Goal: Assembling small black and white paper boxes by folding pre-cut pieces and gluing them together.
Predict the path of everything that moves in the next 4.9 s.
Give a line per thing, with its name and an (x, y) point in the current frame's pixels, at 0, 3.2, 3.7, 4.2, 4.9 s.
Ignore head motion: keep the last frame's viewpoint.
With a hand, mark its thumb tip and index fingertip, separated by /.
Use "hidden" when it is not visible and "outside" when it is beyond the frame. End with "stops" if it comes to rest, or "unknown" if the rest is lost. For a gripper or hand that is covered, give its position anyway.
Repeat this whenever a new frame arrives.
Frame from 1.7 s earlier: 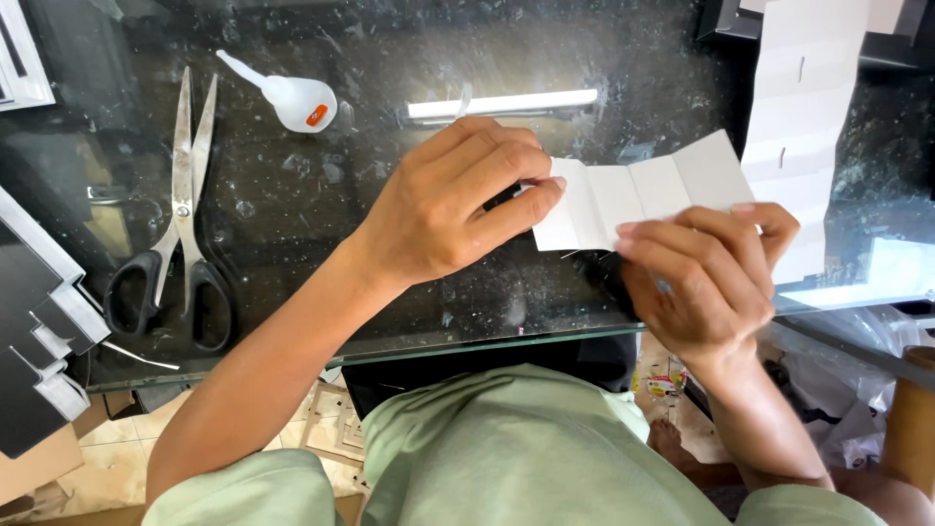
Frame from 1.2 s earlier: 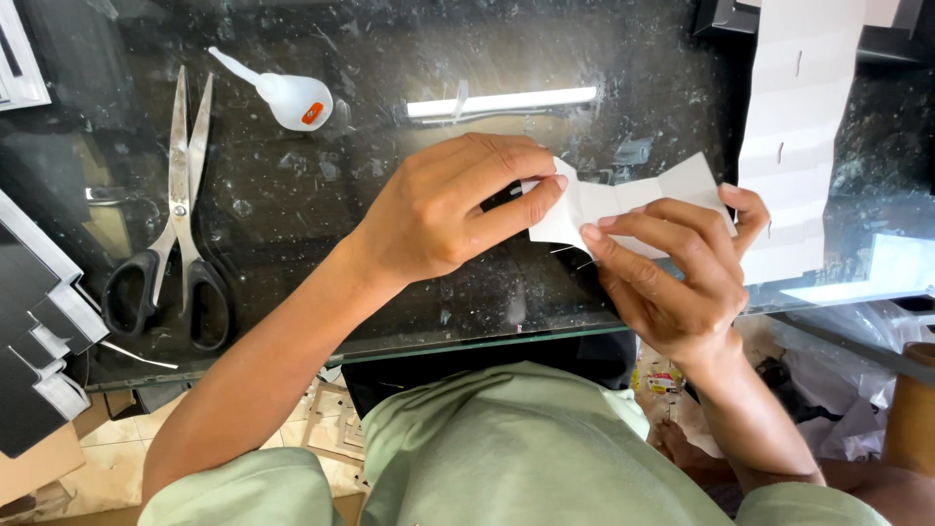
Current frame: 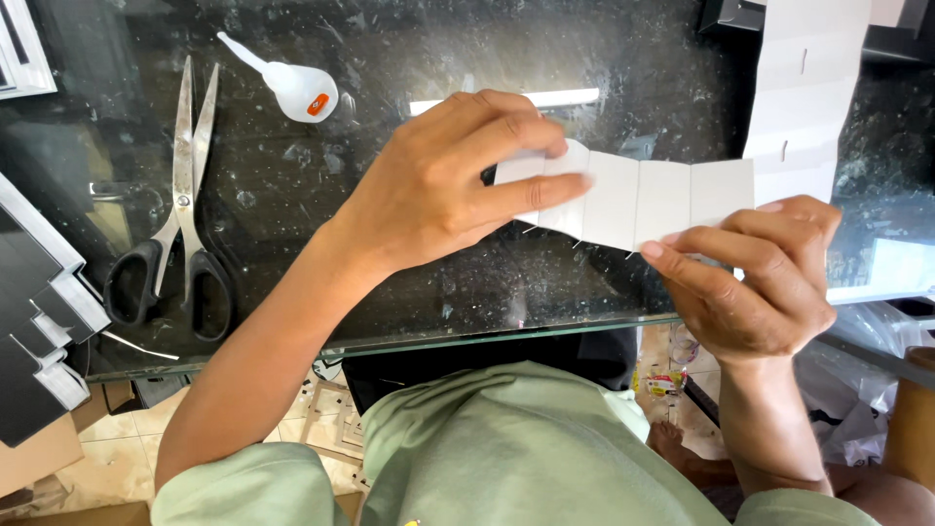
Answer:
left hand: (555, 157)/(591, 172) (511, 101)/(519, 105) (647, 169)/(648, 163) (775, 104)/(781, 73) (641, 147)/(657, 52)

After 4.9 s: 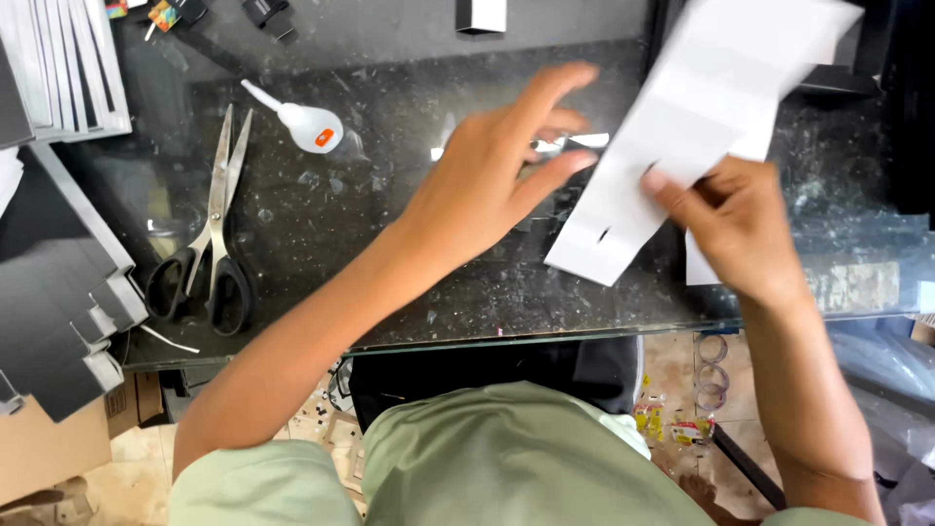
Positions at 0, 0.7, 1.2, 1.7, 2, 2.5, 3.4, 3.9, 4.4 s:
slotted black and white paper strip: (687, 124) (672, 46) (667, 66) (715, 51) (704, 46) (639, 60) (556, 107) (550, 107) (519, 154)
small glue bottle with orange label: (311, 127) (311, 127) (311, 127) (311, 127) (311, 127) (311, 127) (311, 127) (320, 200) (311, 276)
crumpled white tissue: (7, 178) outside (380, 183) (475, 104) (569, 320) hidden hidden hidden hidden
left hand: (582, 158)/(582, 80) outside (371, 228)/(384, 205) (497, 165)/(494, 164) (549, 342)/(555, 328) unknown
right hand: (657, 179)/(654, 165) (664, 77)/(655, 72) (663, 79)/(657, 77) (730, 33)/(736, 42) (709, 42)/(732, 72) (637, 94)/(639, 66) (514, 181)/(534, 139) (518, 176)/(539, 157) (495, 215)/(522, 214)

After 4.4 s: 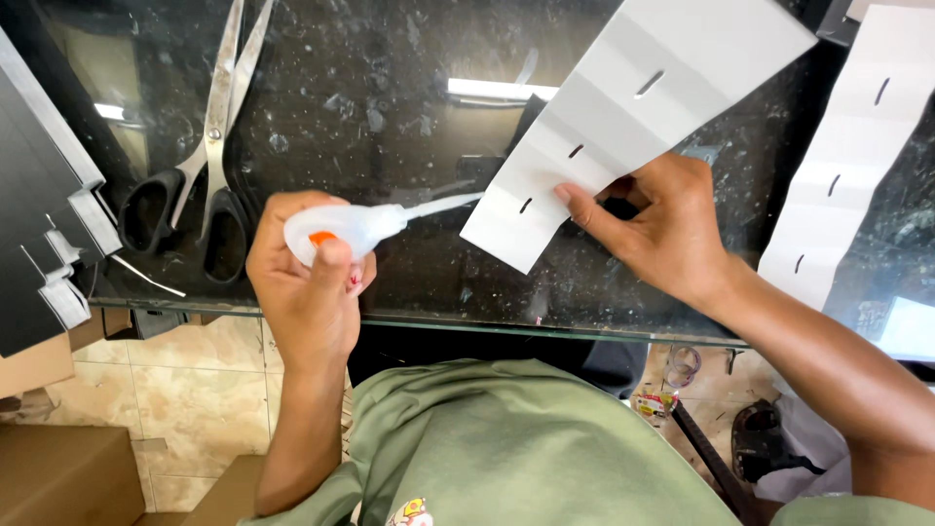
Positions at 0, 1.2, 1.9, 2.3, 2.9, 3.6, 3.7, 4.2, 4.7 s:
slotted black and white paper strip: (614, 120) (607, 123) (605, 124) (605, 125) (606, 125) (606, 123) (605, 122) (597, 142) (587, 182)
small glue bottle with orange label: (339, 232) (378, 231) (378, 231) (379, 230) (411, 243) (303, 205) (279, 171) (301, 115) (304, 113)
left hand: (343, 245)/(341, 216) (391, 213)/(376, 221) (390, 213)/(376, 218) (393, 212)/(377, 217) (425, 237)/(410, 229) (306, 215)/(295, 193) (301, 188)/(273, 160) (311, 132)/(213, 71) (491, 295)/(496, 257)
right hand: (566, 190)/(597, 194) (564, 197)/(601, 194) (564, 198)/(600, 192) (563, 198)/(600, 192) (563, 201)/(601, 194) (560, 201)/(601, 194) (560, 200)/(602, 195) (560, 204)/(589, 202) (557, 216)/(567, 196)

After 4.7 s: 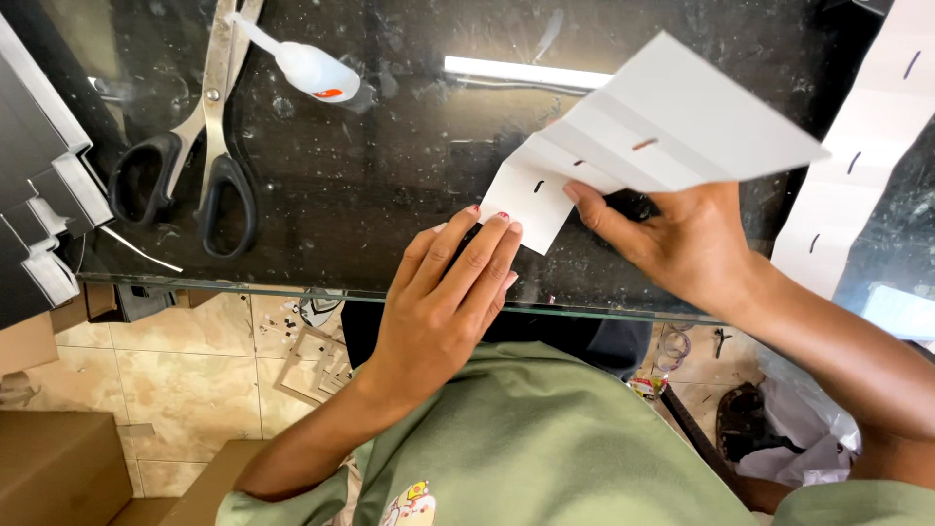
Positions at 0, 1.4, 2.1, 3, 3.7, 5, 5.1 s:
slotted black and white paper strip: (614, 152) (496, 258) (501, 269) (513, 267) (506, 258) (501, 283) (496, 274)
left hand: (510, 270)/(516, 230) (458, 196)/(496, 160) (452, 201)/(497, 163) (488, 215)/(528, 168) (480, 198)/(505, 158) (411, 279)/(446, 252) (406, 254)/(424, 203)
right hand: (580, 188)/(591, 167) (554, 256)/(556, 205) (555, 256)/(586, 197) (547, 265)/(557, 232) (552, 270)/(573, 228) (630, 259)/(642, 191) (634, 257)/(624, 183)

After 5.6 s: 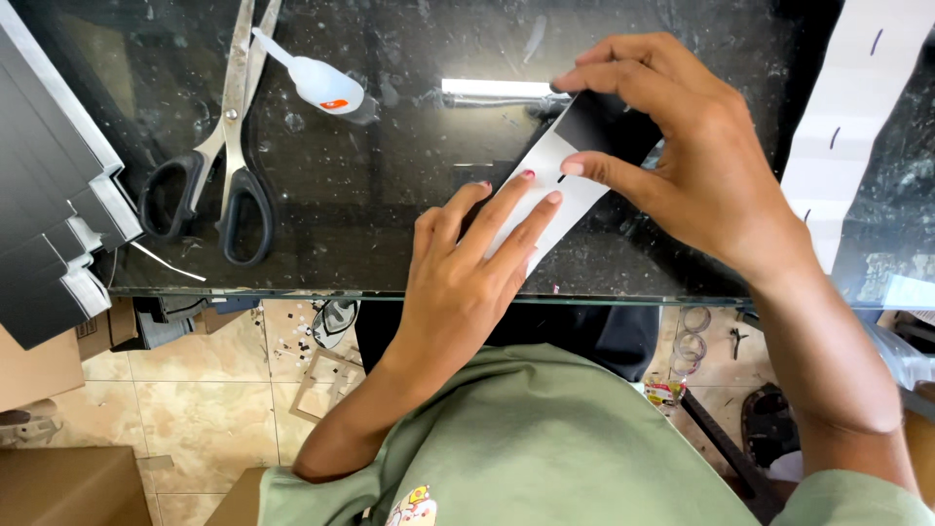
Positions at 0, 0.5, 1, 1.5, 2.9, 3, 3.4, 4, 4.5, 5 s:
slotted black and white paper strip: (555, 183) (559, 164) (559, 190) (535, 202) (538, 166) stops
small glue bottle with orange label: (324, 85) (324, 85) (324, 85) (324, 85) (387, 173) (393, 176) (413, 175) stops
left hand: (529, 239)/(548, 198) (534, 233)/(545, 189) (542, 220)/(556, 174) (498, 225)/(507, 204) (400, 167)/(390, 169) (411, 168)/(399, 172) (429, 167)/(413, 169) stops
right hand: (562, 153)/(565, 83) (620, 131)/(637, 69) (576, 162)/(579, 139) (569, 182)/(561, 165) (577, 113)/(591, 116) (578, 115)/(591, 118) (580, 120)/(588, 115) (582, 122)/(588, 115) (584, 125)/(587, 116) (586, 128)/(587, 115)

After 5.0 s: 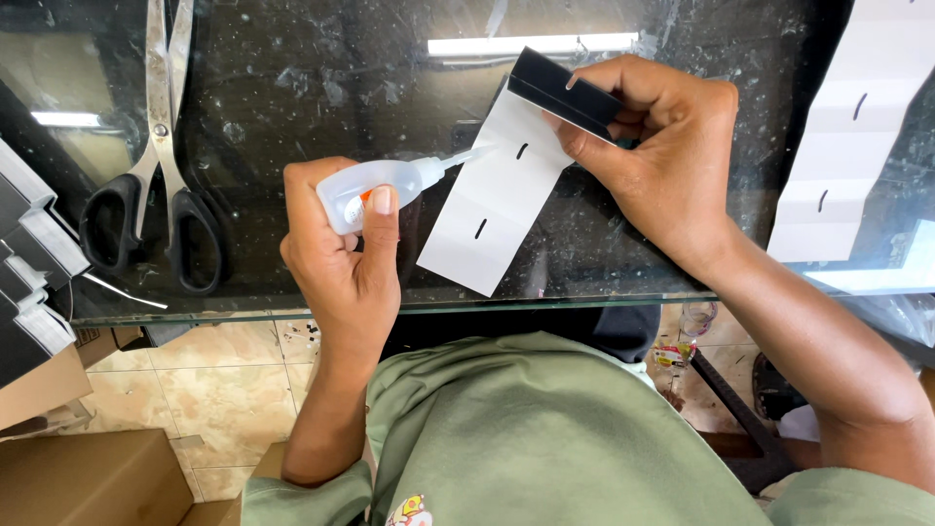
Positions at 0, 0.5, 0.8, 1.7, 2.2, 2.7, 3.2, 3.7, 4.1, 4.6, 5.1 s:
slotted black and white paper strip: (511, 165) (511, 166) (512, 166) (511, 166) (512, 167) (512, 164) (513, 165) (506, 172) (502, 182) (485, 223) (474, 203)
small glue bottle with orange label: (368, 190) (369, 189) (370, 189) (369, 191) (376, 210) (415, 219) (348, 220) (296, 129) (304, 127) stops
left hand: (377, 188)/(360, 185) (379, 187)/(361, 185) (381, 188)/(364, 186) (380, 191)/(363, 187) (389, 214)/(378, 206) (430, 223)/(412, 210) (355, 229)/(347, 213) (317, 140)/(269, 119) (403, 262)/(367, 228) (459, 267)/(475, 255) (466, 243)/(470, 189)
right hand: (563, 119)/(563, 105) (562, 120)/(561, 105) (562, 120)/(562, 107) (565, 120)/(562, 105) (564, 121)/(563, 110) (564, 120)/(564, 112) (564, 119)/(563, 109) (562, 123)/(556, 115) (534, 137)/(546, 115) (553, 222)/(509, 197) (512, 244)/(493, 204)

